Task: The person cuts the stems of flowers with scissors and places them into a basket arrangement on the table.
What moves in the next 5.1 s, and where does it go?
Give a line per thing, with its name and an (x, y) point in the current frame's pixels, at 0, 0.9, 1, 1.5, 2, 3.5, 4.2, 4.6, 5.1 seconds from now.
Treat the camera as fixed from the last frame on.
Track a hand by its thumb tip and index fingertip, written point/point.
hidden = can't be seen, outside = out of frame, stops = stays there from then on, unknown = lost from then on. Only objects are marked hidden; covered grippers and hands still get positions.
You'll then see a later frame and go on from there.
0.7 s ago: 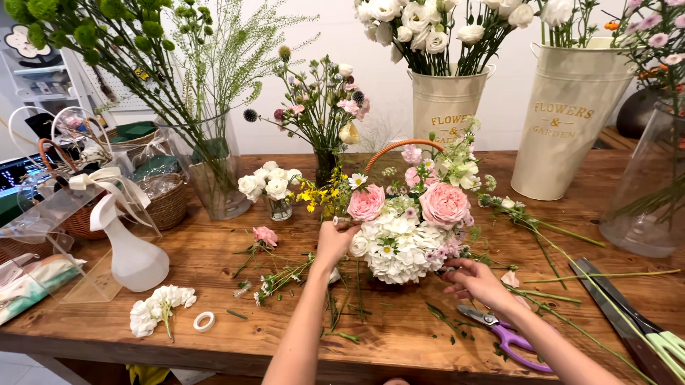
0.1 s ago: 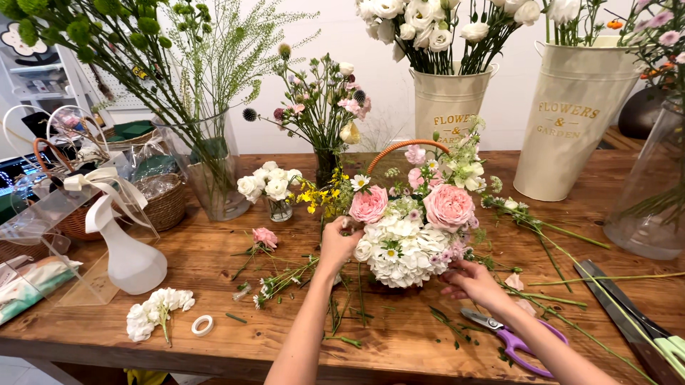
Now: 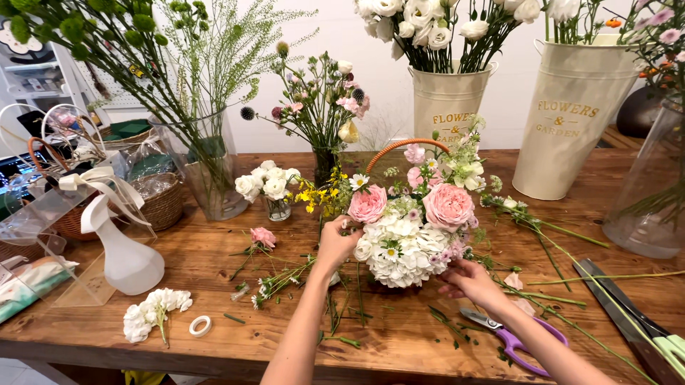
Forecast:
left hand: (363, 232)/(367, 224) (367, 233)/(367, 225) (365, 232)/(364, 229) (364, 234)/(363, 232) (365, 236)/(367, 231) (346, 245)/(354, 224) (323, 248)/(327, 235) (333, 256)/(336, 244) (341, 266)/(349, 259)
right hand: (445, 274)/(446, 258) (425, 280)/(434, 274) (431, 278)/(438, 272) (435, 277)/(438, 267) (432, 276)/(437, 266) (430, 275)/(435, 262) (484, 289)/(480, 278) (514, 325)/(503, 312) (505, 342)/(486, 307)

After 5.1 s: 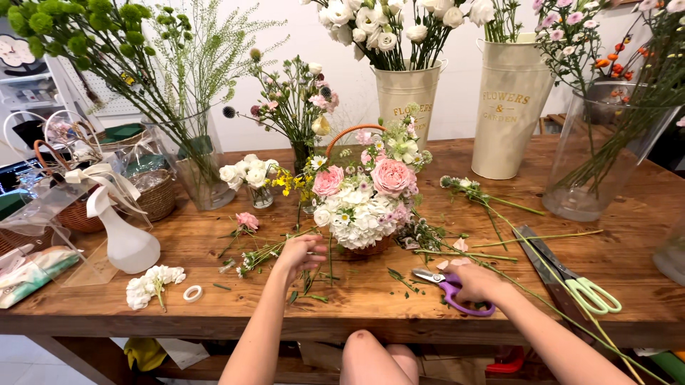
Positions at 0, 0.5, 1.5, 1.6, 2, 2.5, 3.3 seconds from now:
purple-handled scissors: (449, 286) (497, 262) (549, 254) (547, 254) (535, 260) (517, 263) (521, 259)
long stem of small pink flowers: (430, 238) (430, 238) (465, 220) (462, 217) (446, 215) (442, 212) (438, 207)
left hand: (314, 241)/(321, 237) (362, 268)/(371, 264) (478, 234)/(472, 242) (480, 230)/(474, 237) (466, 232)/(462, 236) (463, 235)/(456, 234) (456, 223)/(454, 229)
right hand: (456, 300)/(443, 273) (497, 275)/(495, 253) (550, 276)/(545, 249) (546, 275)/(544, 249) (537, 285)/(524, 254) (518, 285)/(506, 261) (520, 280)/(513, 257)

